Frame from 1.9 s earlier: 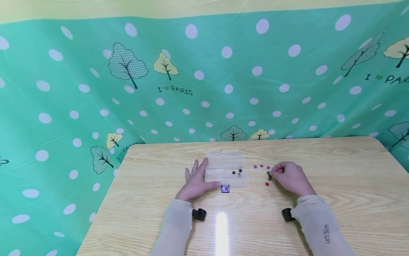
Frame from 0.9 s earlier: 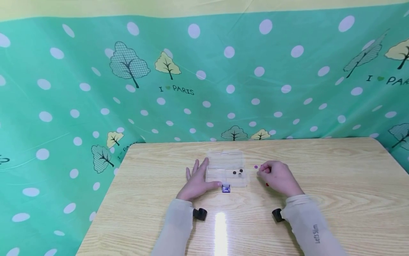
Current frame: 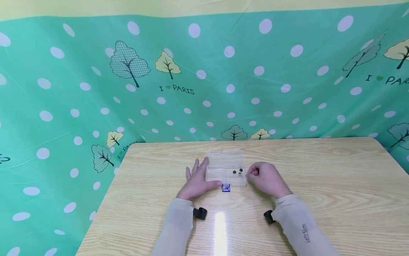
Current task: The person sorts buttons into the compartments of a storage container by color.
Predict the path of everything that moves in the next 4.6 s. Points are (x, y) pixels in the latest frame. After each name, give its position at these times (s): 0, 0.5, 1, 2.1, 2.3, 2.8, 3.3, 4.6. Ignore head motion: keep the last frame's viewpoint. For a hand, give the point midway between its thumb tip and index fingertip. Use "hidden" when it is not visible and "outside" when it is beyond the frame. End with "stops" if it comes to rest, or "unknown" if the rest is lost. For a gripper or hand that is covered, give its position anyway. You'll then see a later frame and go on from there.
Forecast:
right hand: (247, 177) (244, 177) (241, 179) (241, 181) (242, 179) (251, 176) (260, 171) (266, 182)

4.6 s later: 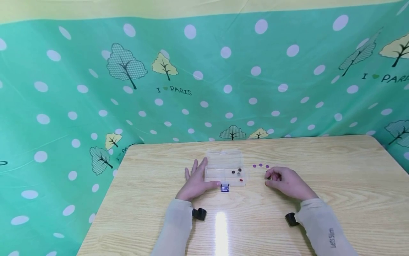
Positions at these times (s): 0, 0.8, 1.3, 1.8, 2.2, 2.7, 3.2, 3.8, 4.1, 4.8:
red button: hidden (266, 183) (267, 182) (267, 181) (266, 181) hidden hidden hidden hidden (248, 178)
right hand: (264, 182) (265, 185) (266, 187) (265, 186) (265, 185) (264, 183) (260, 183) (254, 182) (253, 182) (248, 181)

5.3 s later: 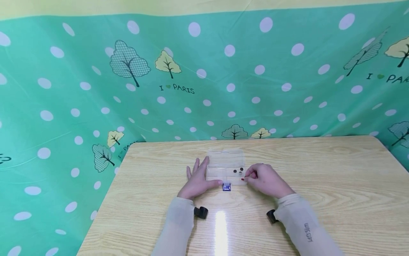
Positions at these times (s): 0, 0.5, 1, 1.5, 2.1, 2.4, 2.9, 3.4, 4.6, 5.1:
red button: (245, 177) (242, 176) (241, 175) (236, 181) stops
right hand: (244, 180) (241, 180) (240, 179) (243, 177) (250, 175) (252, 175) (256, 174) (259, 175) (269, 174) (271, 176)

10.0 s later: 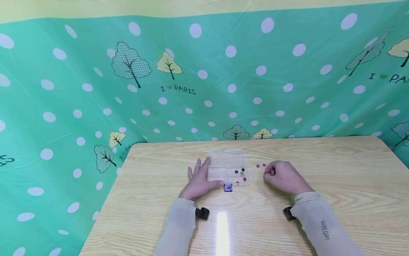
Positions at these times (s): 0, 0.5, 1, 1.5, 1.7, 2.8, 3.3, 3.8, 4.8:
red button: hidden hidden hidden (253, 175) (252, 175) (244, 176) (243, 176) (240, 176) (235, 175)
right hand: (265, 177) (261, 177) (257, 177) (253, 178) (252, 179) (244, 179) (242, 179) (239, 180) (234, 179)

